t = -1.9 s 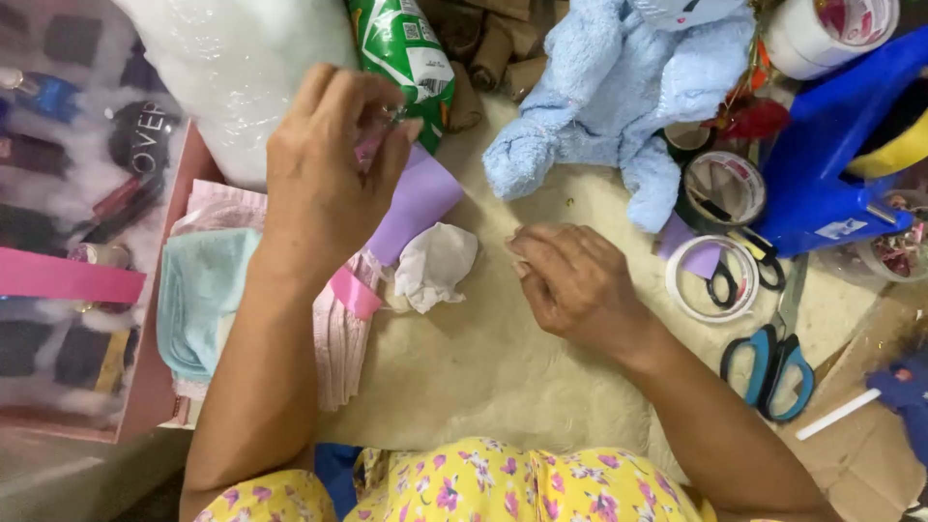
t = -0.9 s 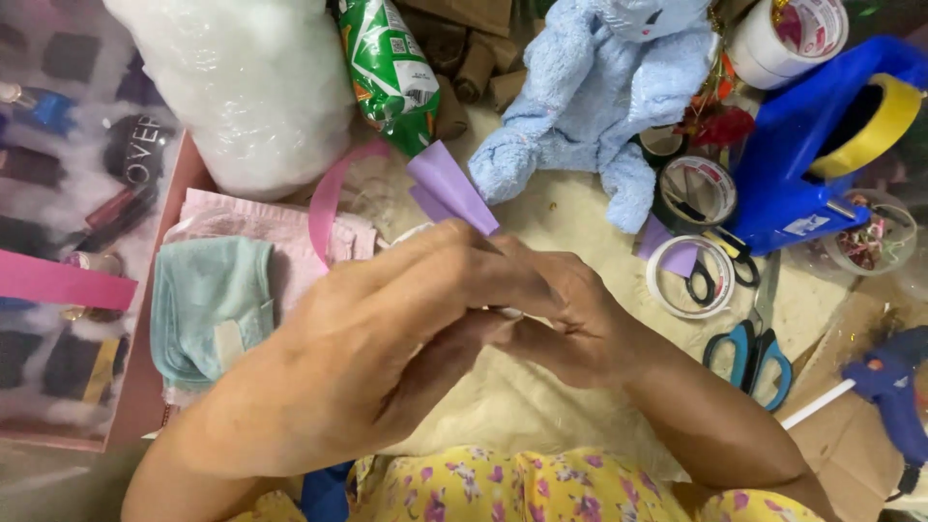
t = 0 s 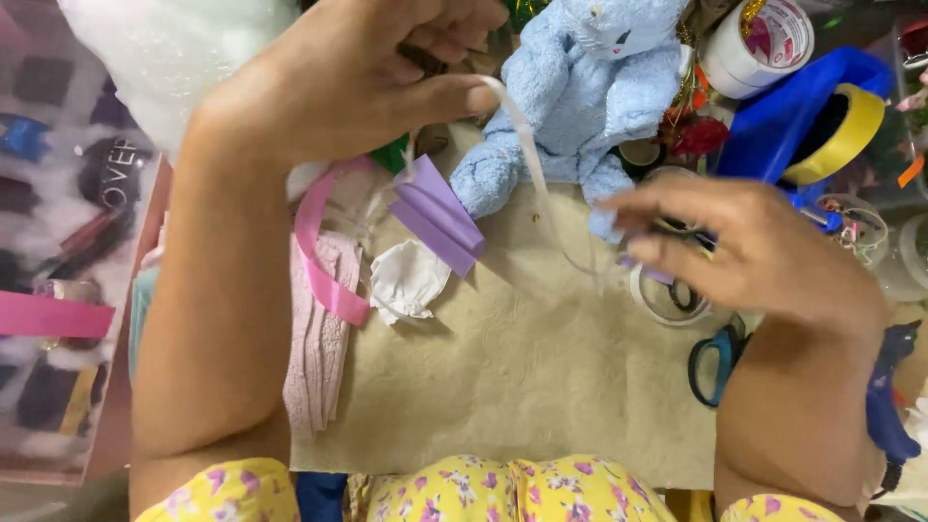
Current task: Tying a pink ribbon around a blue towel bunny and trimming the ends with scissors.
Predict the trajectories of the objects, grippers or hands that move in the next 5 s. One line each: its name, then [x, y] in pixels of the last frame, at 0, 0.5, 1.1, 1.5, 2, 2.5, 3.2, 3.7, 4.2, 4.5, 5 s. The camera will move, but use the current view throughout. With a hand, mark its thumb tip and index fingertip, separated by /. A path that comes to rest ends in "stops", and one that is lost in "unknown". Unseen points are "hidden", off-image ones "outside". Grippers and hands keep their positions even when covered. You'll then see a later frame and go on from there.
blue towel bunny: [580, 94] [590, 98] [604, 194] [584, 179] [564, 168] [550, 232] [548, 257] stops
pink satin ribbon: hidden outside [589, 167] [584, 233] [567, 309] [567, 309] [522, 392] [516, 393] [515, 394] [528, 370] [517, 390]
thin white ribbon: [515, 123] [418, 232] stops
left hand: [480, 96]/[471, 46] outside [513, 219]/[584, 217] [535, 331]/[571, 251] [557, 272]/[582, 257] [485, 322]/[516, 328] [520, 393]/[510, 387] [513, 392]/[511, 390] [519, 389]/[512, 389] [521, 387]/[524, 385] [523, 389]/[515, 384]
right hand: [642, 233]/[612, 201] [644, 44]/outside [653, 183]/[632, 161] [620, 245]/[597, 223] [616, 259]/[604, 265] [582, 383]/[575, 384] [539, 392]/[546, 404] [541, 397]/[539, 402] [543, 394]/[541, 401] stops

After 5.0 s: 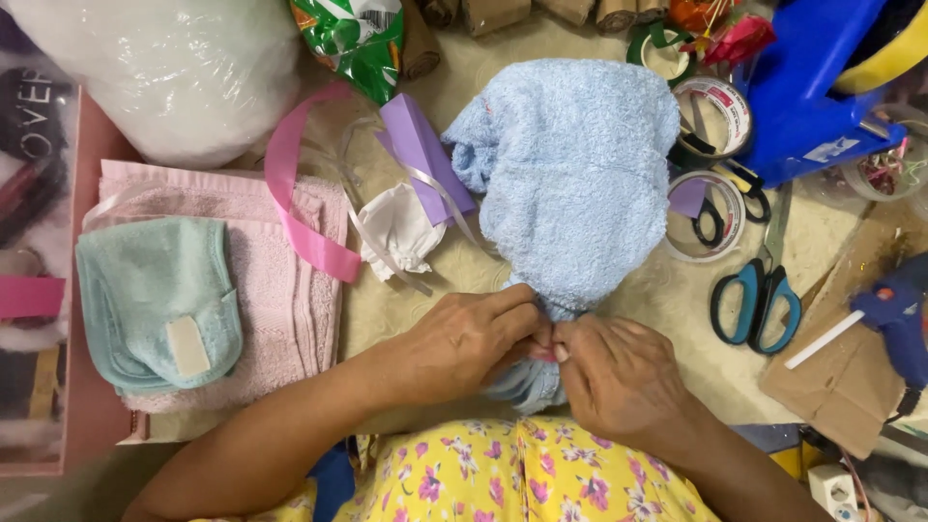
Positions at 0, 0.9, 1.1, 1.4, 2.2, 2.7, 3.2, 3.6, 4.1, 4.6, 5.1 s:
pink satin ribbon: [542, 351] [549, 355] [560, 341] [559, 341] [554, 355] [557, 327] [558, 349] [556, 348] [559, 348] [566, 364] [672, 310]
left hand: [545, 346]/[534, 341] [554, 351]/[546, 342] [537, 341]/[546, 346] [543, 348]/[549, 350] [552, 353]/[539, 352] [539, 348]/[549, 339] [550, 358]/[534, 348] [525, 334]/[482, 323] [547, 352]/[543, 333] [551, 356]/[549, 355] [518, 348]/[580, 325]
right hand: [568, 348]/[561, 349] [576, 353]/[578, 364] [578, 353]/[572, 353] [575, 360]/[565, 347] [575, 355]/[574, 353] [573, 356]/[571, 354] [584, 369]/[586, 375] [615, 345]/[615, 337] [584, 370]/[575, 340] [567, 370]/[566, 358] [720, 362]/[701, 347]

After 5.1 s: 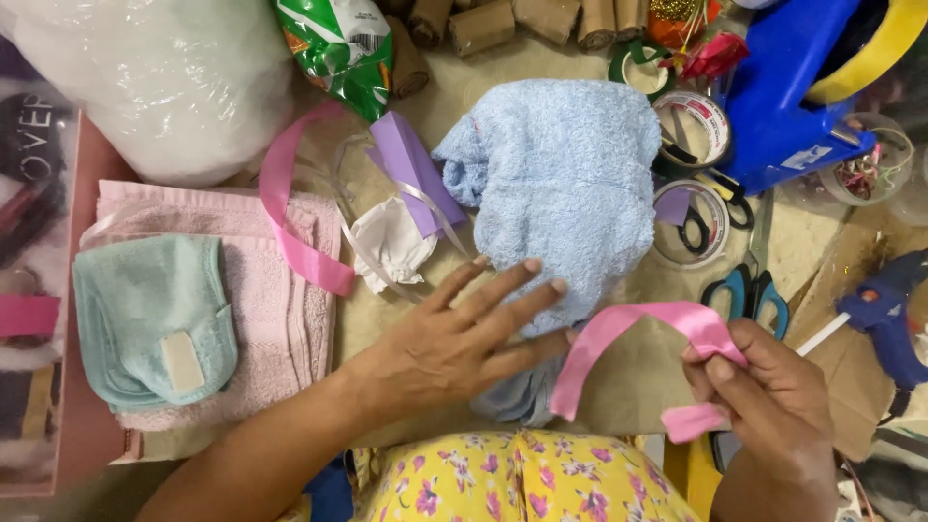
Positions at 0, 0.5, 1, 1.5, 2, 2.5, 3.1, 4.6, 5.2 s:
blue towel bunny: [558, 203] [559, 193] [611, 59] [639, 16] [621, 9] [624, 10] [630, 6] [600, 34] [605, 39]
pink satin ribbon: [660, 313] [778, 379] [455, 220] [615, 87] [614, 74] [619, 61] [618, 58] outside [562, 10]
left hand: [511, 355]/[570, 329] [554, 328]/[605, 321] outside [652, 21]/[549, 25] [598, 88]/[545, 82] [600, 82]/[546, 79] [550, 52]/[539, 48] outside outside
right hand: [709, 364]/[690, 349] [809, 437]/[759, 413] [617, 242]/[568, 218] [671, 69]/[686, 73] [649, 63]/[654, 71] [651, 49]/[663, 58] [676, 54]/[689, 65] outside outside

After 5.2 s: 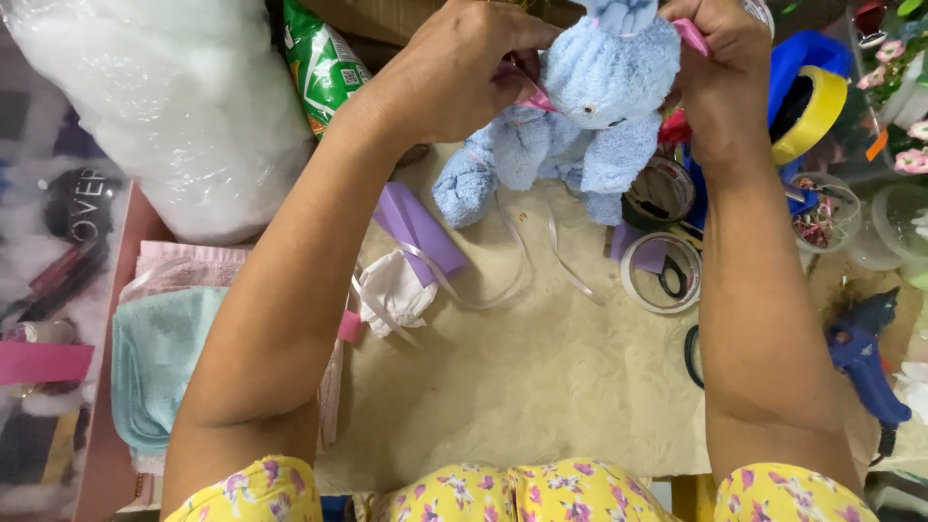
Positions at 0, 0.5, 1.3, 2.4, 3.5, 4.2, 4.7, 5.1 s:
blue towel bunny: [577, 116] [569, 114] [555, 244] [541, 221] [542, 224] [540, 235] stops
pink satin ribbon: [536, 99] [527, 68] [602, 206] [587, 279] [599, 292] [574, 327] [569, 341] [594, 341]
left hand: [516, 86]/[549, 63] [481, 39]/[508, 60] [550, 219]/[582, 195] [586, 292]/[575, 308] [599, 342]/[591, 328] [523, 315]/[511, 340] [543, 365]/[528, 363] [559, 385]/[582, 361]
right hand: [651, 31]/[643, 40] [672, 68]/[653, 49] [623, 211]/[602, 218] [618, 280]/[581, 246] [596, 300]/[572, 270] [614, 327]/[619, 345] [608, 340]/[615, 358] [605, 364]/[605, 352]

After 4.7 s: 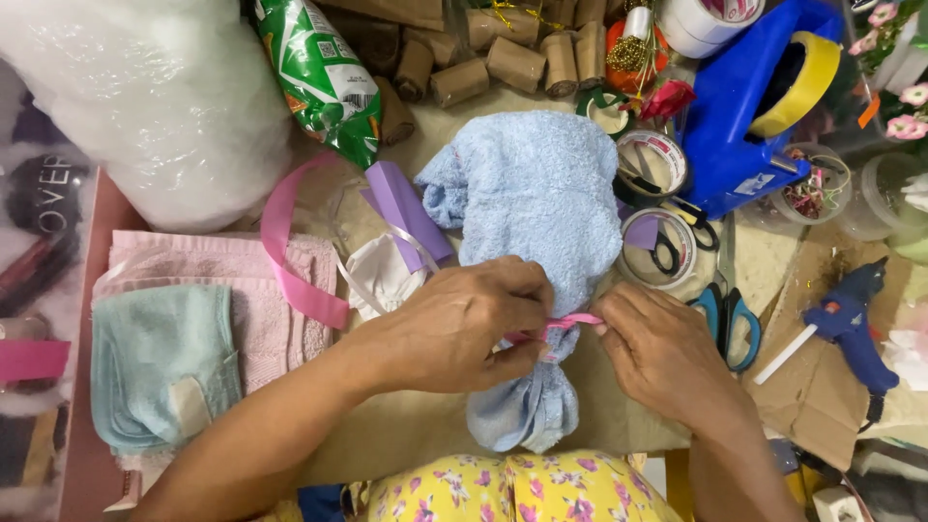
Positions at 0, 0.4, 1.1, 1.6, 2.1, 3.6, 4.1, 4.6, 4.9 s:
pink satin ribbon: [563, 322] [588, 321] [575, 316] [567, 319] [541, 298] [561, 313] [537, 331] [535, 329] [527, 329]
left hand: [537, 347]/[521, 346] [553, 367]/[576, 342] [572, 337]/[576, 336] [554, 315]/[563, 311] [525, 322]/[554, 278] [548, 311]/[536, 323] [510, 331]/[497, 327] [467, 319]/[492, 325] [465, 337]/[440, 319]
right hand: [602, 320]/[610, 338] [600, 344]/[600, 332] [610, 329]/[591, 312] [583, 329]/[582, 310] [580, 310]/[558, 292] [569, 317]/[567, 325] [569, 319]/[565, 338] [569, 319]/[558, 332] [603, 328]/[589, 275]

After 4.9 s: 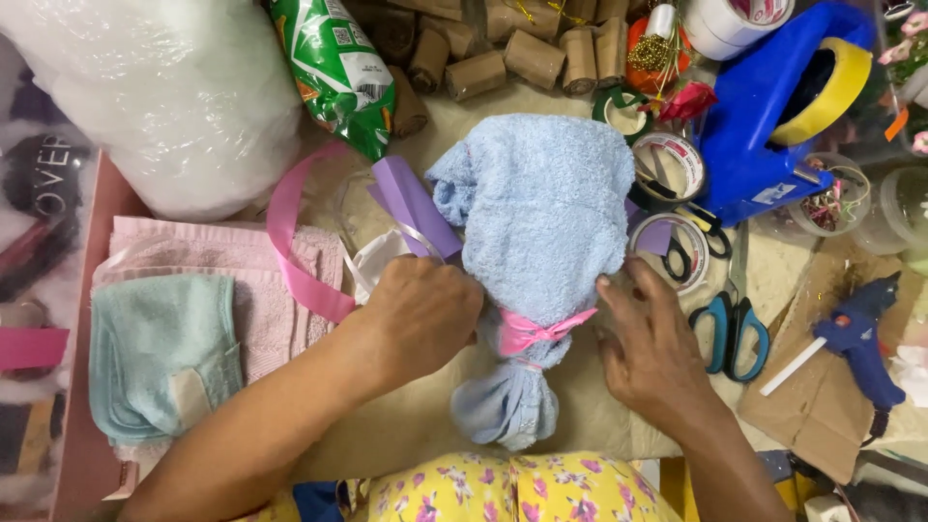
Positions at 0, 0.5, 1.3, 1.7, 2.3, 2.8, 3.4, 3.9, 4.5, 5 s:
blue towel bunny: [542, 229] [590, 183] [599, 59] [589, 58] [580, 68] [581, 49] [586, 52] [582, 52] [594, 24] [594, 24]
thin white ribbon: [406, 229] [406, 229] [406, 229] [406, 229] [433, 258] [499, 174] hidden hidden outside outside
left hand: [472, 335]/[448, 317] [554, 255]/[530, 248] [521, 89]/outside [535, 93]/outside [538, 99]/outside [538, 101]/outside [526, 101]/outside [549, 77]/outside outside [582, 44]/[551, 28]
right hand: [613, 332]/[605, 279] [591, 325]/[630, 209] outside/[661, 53] outside/[653, 25] [443, 290]/[468, 276] [545, 197]/[543, 216] unknown

